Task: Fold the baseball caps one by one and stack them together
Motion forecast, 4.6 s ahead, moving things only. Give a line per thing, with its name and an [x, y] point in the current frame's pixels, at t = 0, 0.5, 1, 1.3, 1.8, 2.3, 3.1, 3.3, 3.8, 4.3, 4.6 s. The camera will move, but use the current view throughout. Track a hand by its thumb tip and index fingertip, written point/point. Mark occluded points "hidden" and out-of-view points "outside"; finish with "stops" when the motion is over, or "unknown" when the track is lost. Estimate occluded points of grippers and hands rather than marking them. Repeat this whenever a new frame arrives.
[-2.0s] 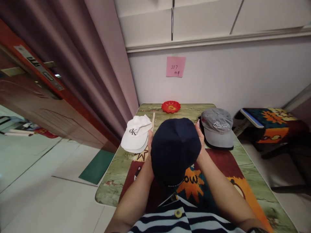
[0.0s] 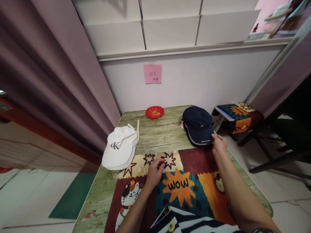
white CK baseball cap: [120, 146] [120, 146] [120, 150] [122, 147] [122, 133] [156, 153] [159, 158] [161, 160] [158, 158] [155, 153] [154, 150]
left hand: [165, 164]/[166, 162] [164, 165]/[166, 164] [125, 138]/[120, 135] [114, 139]/[115, 138] [113, 132]/[113, 132] [134, 139]/[143, 142] [154, 143]/[152, 136] [155, 143]/[153, 139] [155, 142]/[155, 136] [149, 142]/[150, 141] [147, 142]/[146, 143]

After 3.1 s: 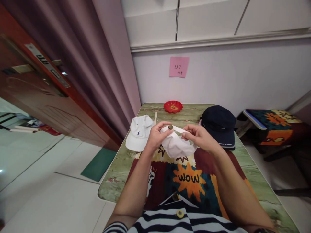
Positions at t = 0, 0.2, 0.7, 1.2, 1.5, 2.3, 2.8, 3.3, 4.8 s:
white CK baseball cap: [178, 145] [180, 147] [177, 145] [174, 140] [173, 138] [173, 138] [175, 139] [176, 140] [177, 143]
left hand: [173, 131]/[172, 125] [174, 131]/[172, 128] [174, 131]/[174, 126] [169, 129]/[169, 129] [167, 129]/[165, 130] [169, 130]/[168, 130] [170, 132]/[167, 132] [169, 133]/[167, 133] [168, 130]/[168, 130]
right hand: [182, 135]/[183, 136] [184, 129]/[183, 130] [174, 128]/[174, 132] [178, 126]/[175, 131] [178, 130]/[176, 134] [174, 133]/[173, 136] [177, 133]/[178, 136] [180, 132]/[178, 135] [191, 143]/[189, 141]

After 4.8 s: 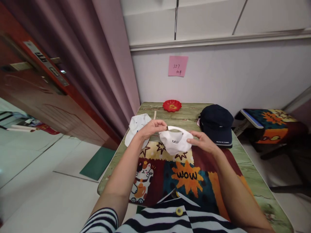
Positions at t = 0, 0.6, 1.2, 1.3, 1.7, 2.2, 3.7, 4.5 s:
white CK baseball cap: [175, 140] [176, 147] [177, 149] [180, 147] [178, 138] [225, 95] [219, 122] [222, 127]
white baseball cap with small blue logo: [137, 126] [137, 126] [137, 126] [137, 126] [137, 126] [137, 126] [137, 126] [143, 132]
left hand: [167, 128]/[166, 128] [158, 126]/[168, 126] [150, 127]/[168, 123] [152, 129]/[171, 126] [164, 129]/[172, 129] [172, 144]/[173, 147] [173, 149]/[174, 149] [138, 122]/[136, 121]
right hand: [189, 141]/[187, 139] [195, 125]/[183, 127] [196, 128]/[182, 127] [199, 126]/[183, 125] [198, 134]/[186, 134] [234, 116]/[236, 110] [211, 130]/[231, 128] [182, 139]/[188, 129]

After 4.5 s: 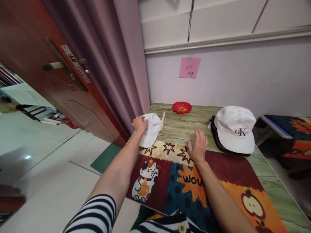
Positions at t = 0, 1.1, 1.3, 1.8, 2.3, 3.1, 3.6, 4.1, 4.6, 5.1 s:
white baseball cap with small blue logo: [151, 129] [197, 164] [200, 160] [186, 160] [184, 167] [181, 167] [181, 167] [182, 164] stops
left hand: [146, 120]/[145, 118] [164, 139]/[174, 147] [177, 139]/[182, 146] [180, 146]/[175, 140] [181, 152]/[178, 146] [180, 147]/[174, 147] [184, 148]/[177, 146] [177, 147]/[174, 147] [176, 149]/[172, 148] [175, 148]/[172, 147]
right hand: [190, 140]/[197, 130] [200, 136]/[195, 129] [209, 121]/[200, 122] [199, 147]/[199, 147] [184, 152]/[184, 151] [181, 149]/[179, 147] [181, 149]/[180, 146] [186, 147]/[185, 148] [184, 148]/[183, 150] [182, 148]/[182, 149]

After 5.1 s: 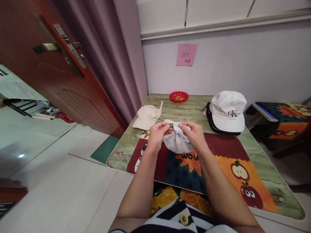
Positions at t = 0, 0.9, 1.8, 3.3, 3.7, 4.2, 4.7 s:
left hand: [172, 125]/[169, 125] [175, 128]/[173, 128] [178, 128]/[174, 127] [177, 132]/[176, 127] [175, 131]/[178, 127] [175, 132]/[179, 129] [173, 132]/[178, 130]
right hand: [179, 125]/[178, 127] [181, 129]/[180, 131] [181, 128]/[180, 129] [181, 129]/[180, 132] [181, 131]/[180, 133] [181, 131]/[180, 133] [179, 131]/[178, 133]

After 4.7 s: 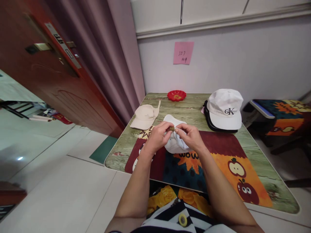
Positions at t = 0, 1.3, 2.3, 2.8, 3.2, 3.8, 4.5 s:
left hand: [170, 132]/[175, 129] [171, 134]/[174, 131] [170, 131]/[172, 128] [171, 133]/[174, 129] [174, 131]/[173, 125] [170, 122]/[167, 126] [179, 127]/[177, 130]
right hand: [176, 130]/[175, 132] [177, 131]/[177, 134] [178, 131]/[178, 133] [178, 131]/[179, 134] [176, 132]/[177, 131] [173, 132]/[174, 128] [182, 124]/[180, 127]

